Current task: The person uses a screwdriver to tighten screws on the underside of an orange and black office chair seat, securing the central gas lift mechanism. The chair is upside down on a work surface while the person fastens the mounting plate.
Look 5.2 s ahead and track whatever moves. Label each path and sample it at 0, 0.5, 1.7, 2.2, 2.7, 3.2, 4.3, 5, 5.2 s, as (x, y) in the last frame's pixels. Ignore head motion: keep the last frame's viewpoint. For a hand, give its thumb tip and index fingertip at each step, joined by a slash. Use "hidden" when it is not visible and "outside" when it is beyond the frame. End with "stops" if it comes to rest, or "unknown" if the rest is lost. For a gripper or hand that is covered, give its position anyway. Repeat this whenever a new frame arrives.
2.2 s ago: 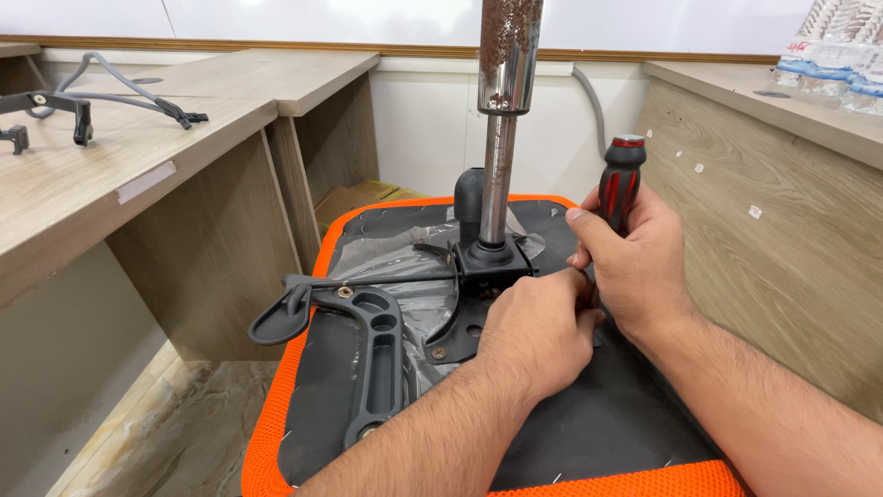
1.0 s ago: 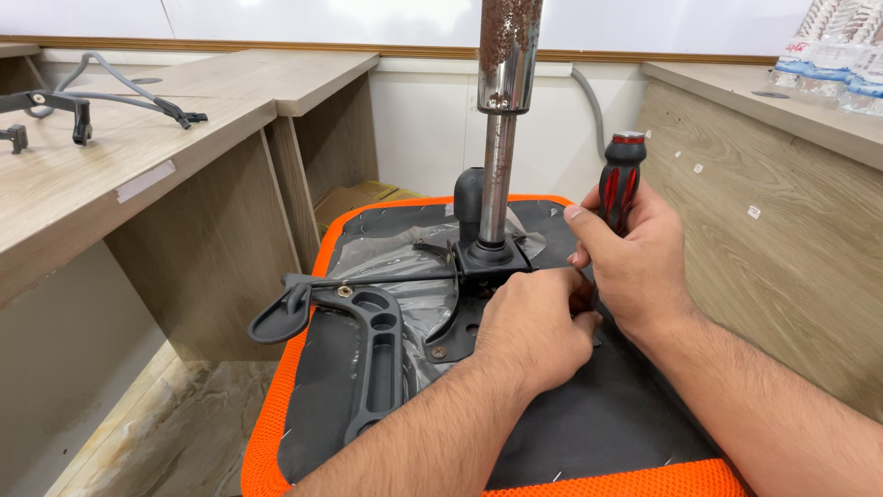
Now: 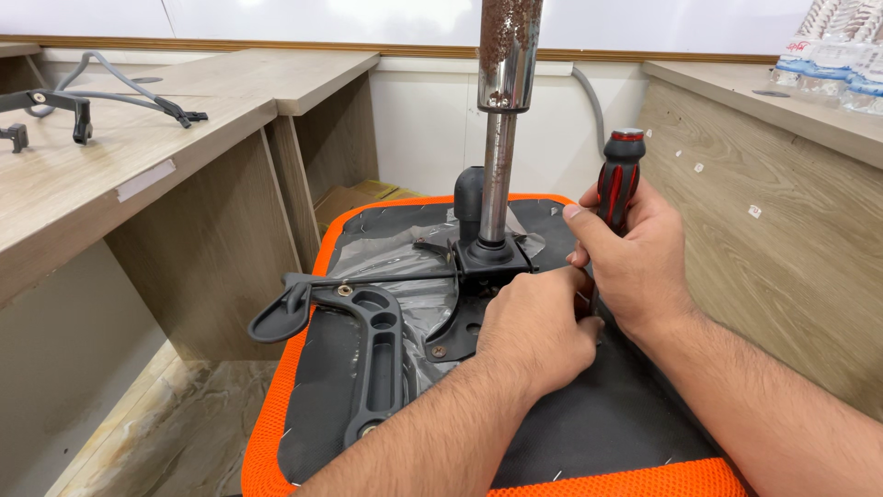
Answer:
right hand: (569, 210)/(585, 210) (569, 209)/(585, 205) (573, 197)/(592, 193) (621, 168)/(602, 161) (603, 173)/(611, 176) (609, 166)/(598, 168) (621, 164)/(617, 172) (622, 164)/(610, 173) (600, 177)/(614, 178)

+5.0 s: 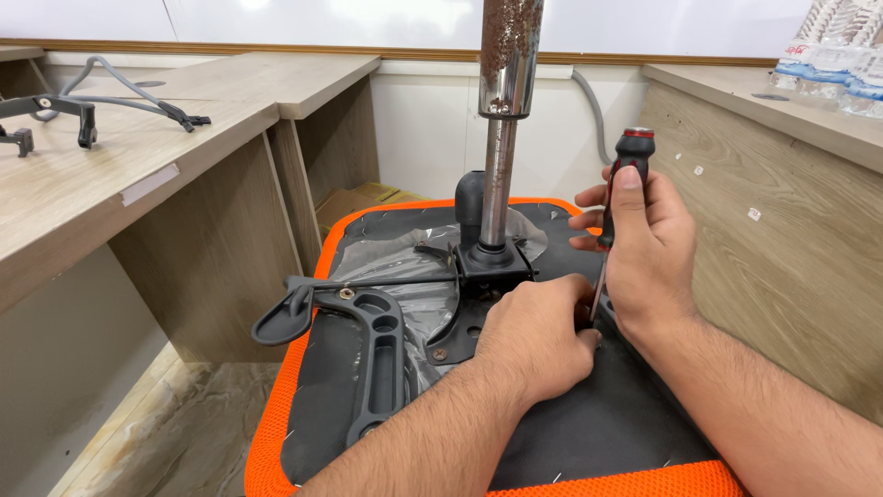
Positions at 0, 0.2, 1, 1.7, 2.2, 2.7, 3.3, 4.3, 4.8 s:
left hand: (595, 342)/(586, 316) (595, 342)/(580, 319) (602, 309)/(600, 299) (609, 315)/(602, 296) (604, 316)/(584, 308) (600, 306)/(589, 296) (599, 304)/(588, 298) (603, 307)/(592, 298) (591, 324)/(582, 304)
right hand: (620, 170)/(609, 178) (598, 183)/(612, 183) (579, 196)/(593, 203) (576, 201)/(598, 207) (575, 203)/(596, 198) (582, 197)/(595, 196) (576, 204)/(594, 195) (573, 205)/(596, 196) (589, 193)/(594, 193)

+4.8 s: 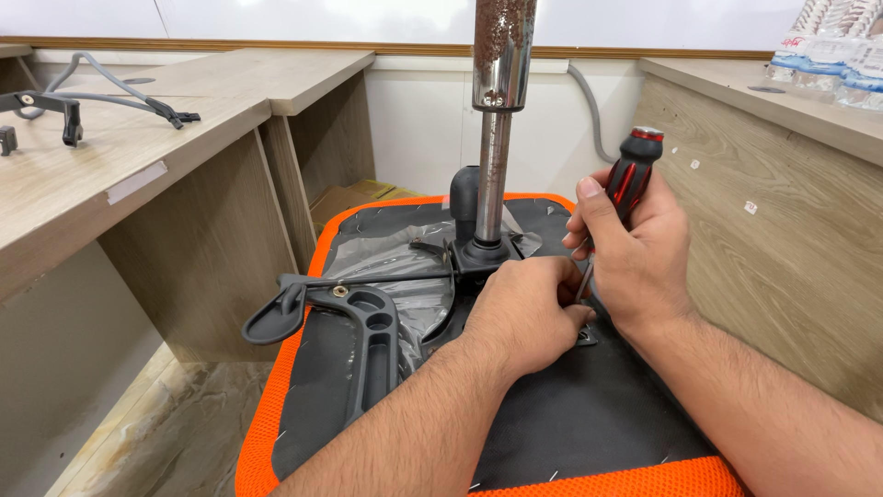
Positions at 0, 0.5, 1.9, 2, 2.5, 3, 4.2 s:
red and black screwdriver: (614, 211) (653, 208) (596, 215) (590, 219) (586, 233) (585, 238) (580, 229)
left hand: (588, 319)/(579, 299) (570, 317)/(575, 291) (469, 220)/(454, 212) (466, 226)/(454, 215) (463, 230)/(452, 216) (468, 236)/(460, 222) (468, 234)/(458, 222)
right hand: (585, 185)/(590, 186) (655, 161)/(654, 166) (591, 191)/(590, 210) (578, 198)/(578, 214) (578, 213)/(579, 226) (582, 217)/(581, 232) (579, 206)/(574, 219)

